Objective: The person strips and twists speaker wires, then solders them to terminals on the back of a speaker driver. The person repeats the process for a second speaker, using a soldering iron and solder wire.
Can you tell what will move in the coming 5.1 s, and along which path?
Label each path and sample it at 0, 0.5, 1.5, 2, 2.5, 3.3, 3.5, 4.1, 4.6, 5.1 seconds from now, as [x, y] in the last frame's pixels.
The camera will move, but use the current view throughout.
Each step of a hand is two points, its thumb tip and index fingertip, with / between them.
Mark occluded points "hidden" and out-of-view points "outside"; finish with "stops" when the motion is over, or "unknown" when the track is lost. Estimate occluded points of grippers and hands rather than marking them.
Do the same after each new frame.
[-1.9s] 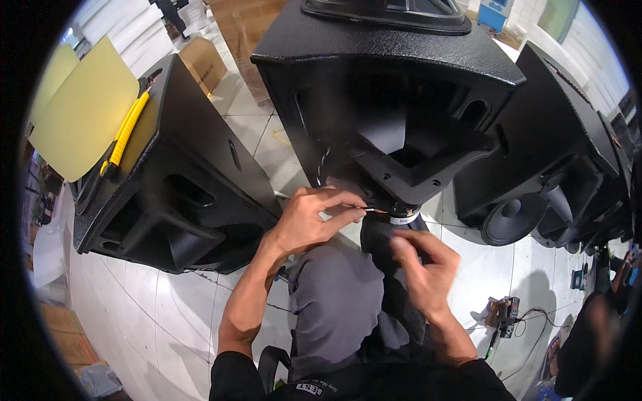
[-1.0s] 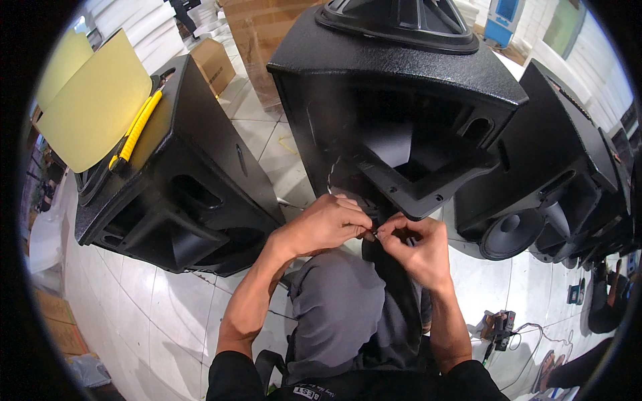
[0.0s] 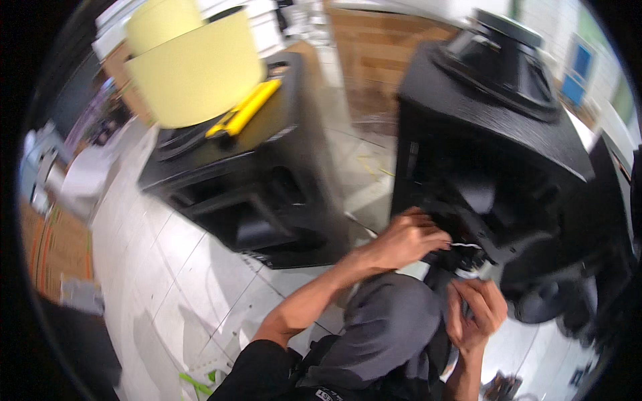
twisted black and white speaker wire: [453, 245] [461, 228] [433, 249] [435, 258] [434, 249] [452, 268] [454, 270] [456, 272] [456, 277] [460, 276]
left hand: [439, 249]/[444, 242] [449, 240]/[454, 231] [424, 253]/[426, 245] [425, 257]/[430, 250] [426, 242]/[432, 232] [448, 271]/[452, 262] [446, 275]/[456, 267] [446, 281]/[455, 272] [447, 287]/[455, 279] [451, 286]/[458, 277]
right hand: [459, 286]/[461, 283] [466, 278]/[470, 275] [431, 312]/[437, 305] [474, 277]/[477, 274] [450, 300]/[455, 298] [480, 274]/[480, 266] [477, 277]/[481, 269] [475, 278]/[481, 271] [473, 280]/[480, 274] [493, 276]/[484, 266]

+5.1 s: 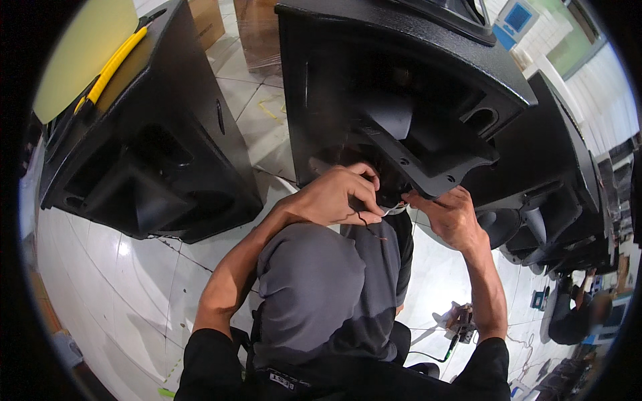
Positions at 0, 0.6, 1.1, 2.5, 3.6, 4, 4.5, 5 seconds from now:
right hand: [423, 208]/[410, 198] [422, 207]/[409, 201] [409, 201]/[407, 197] [407, 193]/[409, 203] [408, 205]/[407, 201] stops

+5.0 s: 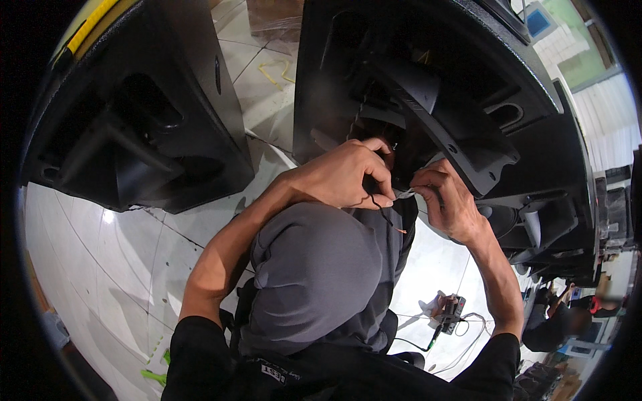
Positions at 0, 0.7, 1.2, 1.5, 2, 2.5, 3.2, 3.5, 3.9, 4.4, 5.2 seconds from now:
twisted black and white speaker wire: [393, 199] [386, 200] [385, 201] [376, 195] [362, 186] [363, 180] stops
blue spool of solder wire: hidden hidden hidden hidden hidden hidden [245, 221] [223, 203] [164, 149] [225, 120] [311, 148]
soldering iron with black and green handle: [437, 332] [437, 332] [437, 332] [437, 332] [437, 332] [437, 332] [437, 332] [437, 332] [437, 332] [435, 335] [493, 260]
left hand: [386, 208]/[390, 198] [376, 212]/[382, 201] [370, 214]/[377, 200] [368, 211]/[379, 191] [334, 196]/[359, 169] [271, 181]/[270, 171] [255, 225]/[255, 226] [209, 211]/[214, 209] [186, 162]/[177, 136] [268, 146]/[265, 102] [353, 177]/[341, 137]
right hand: [422, 188]/[419, 180] [417, 192]/[414, 178] [415, 194]/[417, 180] [422, 193]/[421, 178] [415, 194]/[417, 177] [449, 201]/[452, 185] [447, 233]/[449, 222] [453, 261]/[455, 253] [455, 333]/[459, 329] [426, 347]/[426, 337] [504, 272]/[499, 268]

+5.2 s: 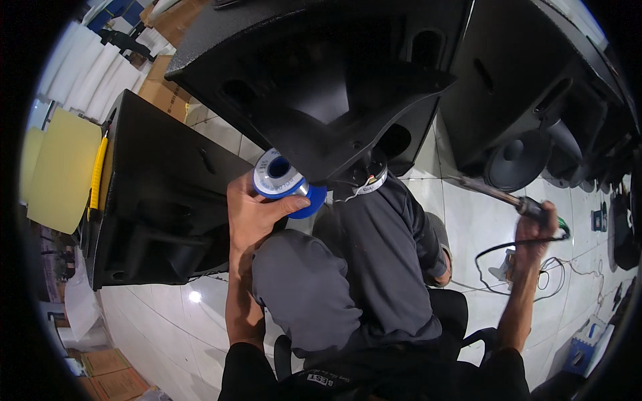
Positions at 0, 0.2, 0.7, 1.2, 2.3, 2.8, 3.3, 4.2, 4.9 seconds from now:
blue spool of solder wire: [288, 183] [289, 182] [305, 187] [314, 191] [327, 187] [329, 187] [314, 190] [314, 197] [328, 191]
soldering iron with black and green handle: [522, 204] [482, 189] [459, 177] [450, 174] [444, 156] [442, 156] [440, 150] [439, 146] [439, 143]
left hand: [308, 197]/[291, 168] [310, 194]/[290, 166] [325, 200]/[305, 164] [329, 196]/[306, 164] [321, 203]/[306, 171] [323, 205]/[310, 173] [311, 207]/[300, 168] [315, 210]/[300, 174] [321, 207]/[315, 170]
right hand: [549, 208]/[541, 206] [518, 195]/[497, 180] [495, 171]/[472, 167] [485, 162]/[460, 161] [475, 131]/[452, 142] [473, 132]/[452, 143] [469, 123]/[450, 135] [466, 111]/[454, 129] [469, 109]/[455, 126]

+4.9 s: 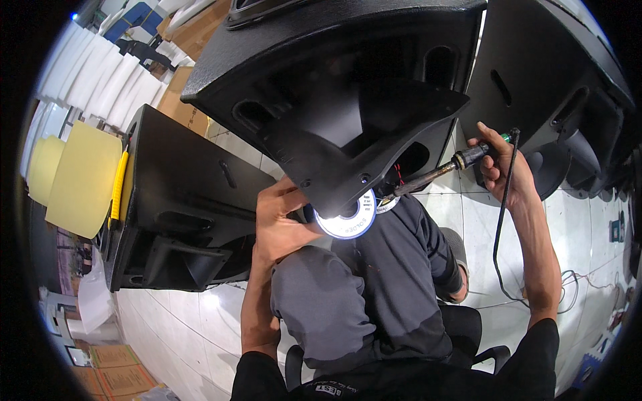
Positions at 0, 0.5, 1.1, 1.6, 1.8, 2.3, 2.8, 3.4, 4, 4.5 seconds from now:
blue spool of solder wire: [344, 210] [347, 207] [350, 206] [332, 204] [330, 204] [329, 204] [329, 204] [327, 204] [316, 203] [257, 197]
soldering iron with black and green handle: [455, 161] [455, 163] [454, 162] [456, 163] [454, 163] [452, 163] [455, 164] [452, 167] [475, 171] [572, 222]
left hand: [337, 225]/[332, 190] [340, 222]/[330, 188] [341, 222]/[326, 187] [331, 221]/[318, 183] [330, 221]/[317, 183] [331, 223]/[316, 181] [331, 223]/[315, 182] [329, 223]/[315, 182] [326, 217]/[310, 181] [260, 205]/[244, 185]
right hand: [486, 124]/[472, 142] [485, 125]/[471, 143] [485, 125]/[472, 144] [484, 127]/[471, 144] [484, 126]/[470, 145] [482, 129]/[469, 145] [483, 129]/[471, 147] [479, 135]/[468, 151] [506, 143]/[493, 154] [599, 240]/[586, 234]

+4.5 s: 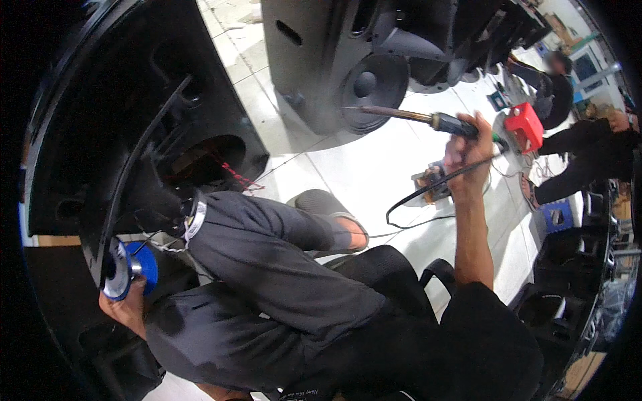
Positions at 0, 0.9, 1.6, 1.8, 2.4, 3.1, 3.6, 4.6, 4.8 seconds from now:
black horn tweeter with driver: [125, 190] [125, 190] [125, 190] [125, 190] [130, 188] [178, 151] [185, 207] [82, 293] [74, 300]
blue spool of solder wire: [128, 269] [133, 260] [157, 282] [182, 290] [222, 300] hidden hidden hidden hidden
soldering iron with black and green handle: [433, 120] [449, 215] [450, 213] [441, 207] hidden hidden hidden [346, 341] [346, 341]
left hand: [134, 274]/[113, 264] [131, 263]/[115, 252] [157, 303]/[148, 302] [191, 312]/[185, 312] [231, 296]/[234, 301] [215, 291]/[206, 299] [160, 266]/[156, 254] [153, 278]/[131, 203] [162, 307]/[112, 196]
right hand: [480, 122]/[458, 124] [447, 222]/[451, 211] [458, 227]/[445, 217] [440, 208]/[432, 195] [205, 171]/[209, 149] [240, 161]/[234, 153] [255, 189]/[254, 176] [217, 204]/[222, 183] [223, 235]/[215, 221]

